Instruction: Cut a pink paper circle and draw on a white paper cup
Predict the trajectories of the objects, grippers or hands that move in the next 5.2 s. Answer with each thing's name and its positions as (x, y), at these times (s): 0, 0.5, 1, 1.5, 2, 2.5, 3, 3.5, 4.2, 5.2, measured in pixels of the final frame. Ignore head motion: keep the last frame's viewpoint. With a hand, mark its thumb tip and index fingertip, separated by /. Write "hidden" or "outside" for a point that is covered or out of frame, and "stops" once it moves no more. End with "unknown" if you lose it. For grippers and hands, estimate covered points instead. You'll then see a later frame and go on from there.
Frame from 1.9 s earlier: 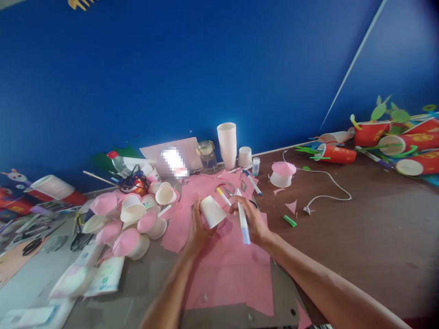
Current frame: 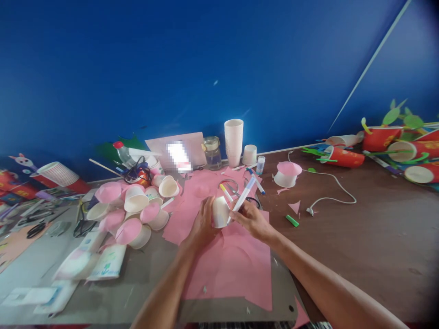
right hand: (227, 214)/(235, 214) (225, 215)/(235, 215) (229, 210)/(235, 210) (228, 212)/(235, 213) (232, 207)/(237, 210) (228, 212)/(236, 212) (231, 209)/(237, 212) (229, 211)/(236, 212) (231, 207)/(238, 211) (233, 205)/(238, 210)

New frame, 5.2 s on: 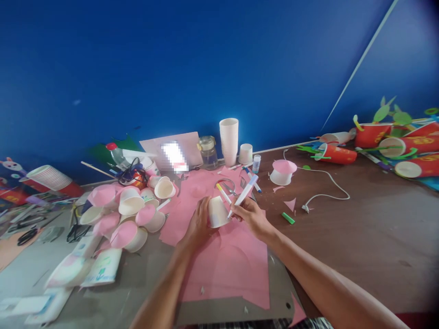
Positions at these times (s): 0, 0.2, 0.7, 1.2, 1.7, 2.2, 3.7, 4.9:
white marker with blue end: (244, 194) (244, 195) (243, 196) (243, 196) (241, 197) (243, 195) (262, 195) (234, 235)
left hand: (219, 219)/(211, 198) (219, 220)/(211, 198) (218, 220)/(210, 198) (218, 220)/(210, 198) (220, 219)/(211, 198) (218, 221)/(209, 198) (219, 221)/(210, 198) (226, 225)/(205, 193)
right hand: (229, 205)/(234, 210) (228, 207)/(234, 211) (228, 207)/(234, 209) (230, 208)/(235, 211) (227, 211)/(232, 212) (229, 208)/(234, 211) (242, 193)/(240, 193) (226, 218)/(216, 214)

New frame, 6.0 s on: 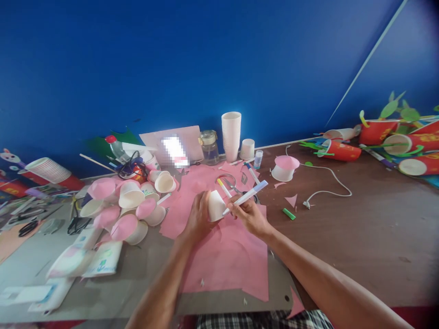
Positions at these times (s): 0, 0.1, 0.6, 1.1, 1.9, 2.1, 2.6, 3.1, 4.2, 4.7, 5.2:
white marker with blue end: (246, 197) (245, 197) (244, 198) (245, 196) (245, 196) (245, 195) (259, 196) (240, 223) (240, 221) (234, 232) (255, 195)
right hand: (227, 205)/(227, 211) (227, 205)/(227, 212) (225, 207)/(224, 214) (227, 204)/(230, 213) (228, 202)/(231, 211) (227, 204)/(230, 213) (239, 194)/(229, 196) (229, 211)/(220, 203) (231, 210)/(221, 200) (228, 213)/(214, 210) (239, 193)/(230, 198)

